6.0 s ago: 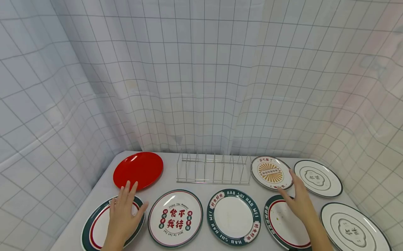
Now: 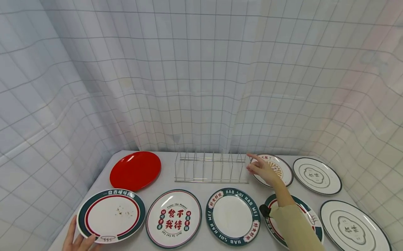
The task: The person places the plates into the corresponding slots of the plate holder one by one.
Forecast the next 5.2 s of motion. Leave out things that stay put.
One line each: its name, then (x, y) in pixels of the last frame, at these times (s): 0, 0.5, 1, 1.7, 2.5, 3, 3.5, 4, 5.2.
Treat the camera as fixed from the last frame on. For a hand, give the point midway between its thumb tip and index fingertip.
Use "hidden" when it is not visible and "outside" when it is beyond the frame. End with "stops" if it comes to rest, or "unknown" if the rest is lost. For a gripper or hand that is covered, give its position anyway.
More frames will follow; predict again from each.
white plate with teal rim and red ring: hidden (119, 204) (135, 186) (150, 165) (159, 156) (166, 154) (170, 151) (174, 149) (180, 156)

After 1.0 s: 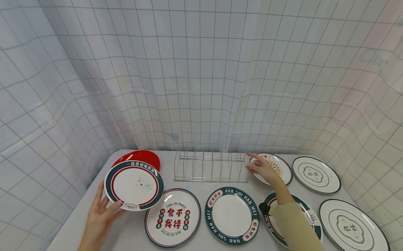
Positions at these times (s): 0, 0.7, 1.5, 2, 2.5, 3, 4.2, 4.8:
white plate with teal rim and red ring: (134, 185) (149, 165) (158, 155) (165, 154) (169, 150) (173, 148) (179, 155) (179, 155)
left hand: (105, 190) (123, 167) (137, 156) (146, 153) (151, 149) (158, 147) (168, 155) (168, 158)

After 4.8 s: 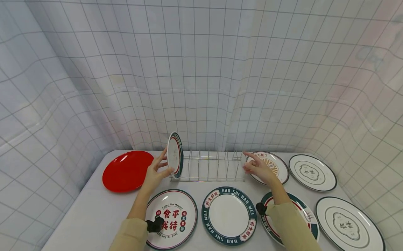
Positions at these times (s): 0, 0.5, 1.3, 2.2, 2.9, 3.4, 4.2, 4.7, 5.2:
left hand: (163, 158) (164, 159) (150, 159) (103, 172) (96, 181) (98, 184) (103, 183) stops

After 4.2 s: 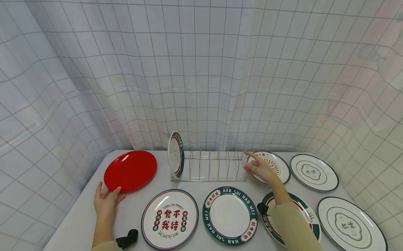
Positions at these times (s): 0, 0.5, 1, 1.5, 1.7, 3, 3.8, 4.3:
solid red plate: (130, 172) (131, 171) (131, 171) (131, 172) (131, 171) (131, 171) (121, 155) (126, 142)
left hand: (103, 183) (107, 184) (106, 183) (106, 184) (106, 184) (106, 178) (96, 164) (99, 155)

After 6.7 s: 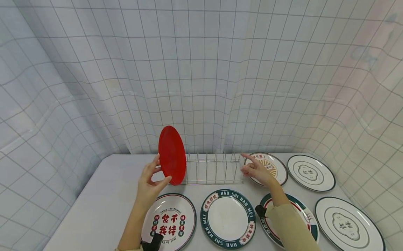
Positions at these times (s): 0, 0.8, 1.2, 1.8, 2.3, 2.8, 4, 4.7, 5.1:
solid red plate: (173, 155) (179, 160) (180, 161) (181, 159) stops
left hand: (159, 167) (168, 167) (168, 166) (169, 162) (171, 159) (171, 160) (145, 174) (125, 197) (120, 208)

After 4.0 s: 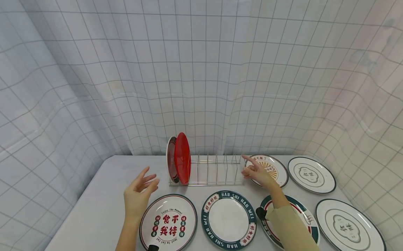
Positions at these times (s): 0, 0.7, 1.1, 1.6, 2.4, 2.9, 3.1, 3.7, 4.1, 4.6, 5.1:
left hand: (147, 173) (126, 197) (122, 207) (120, 217) (127, 226) (133, 226) (135, 227) (138, 224) stops

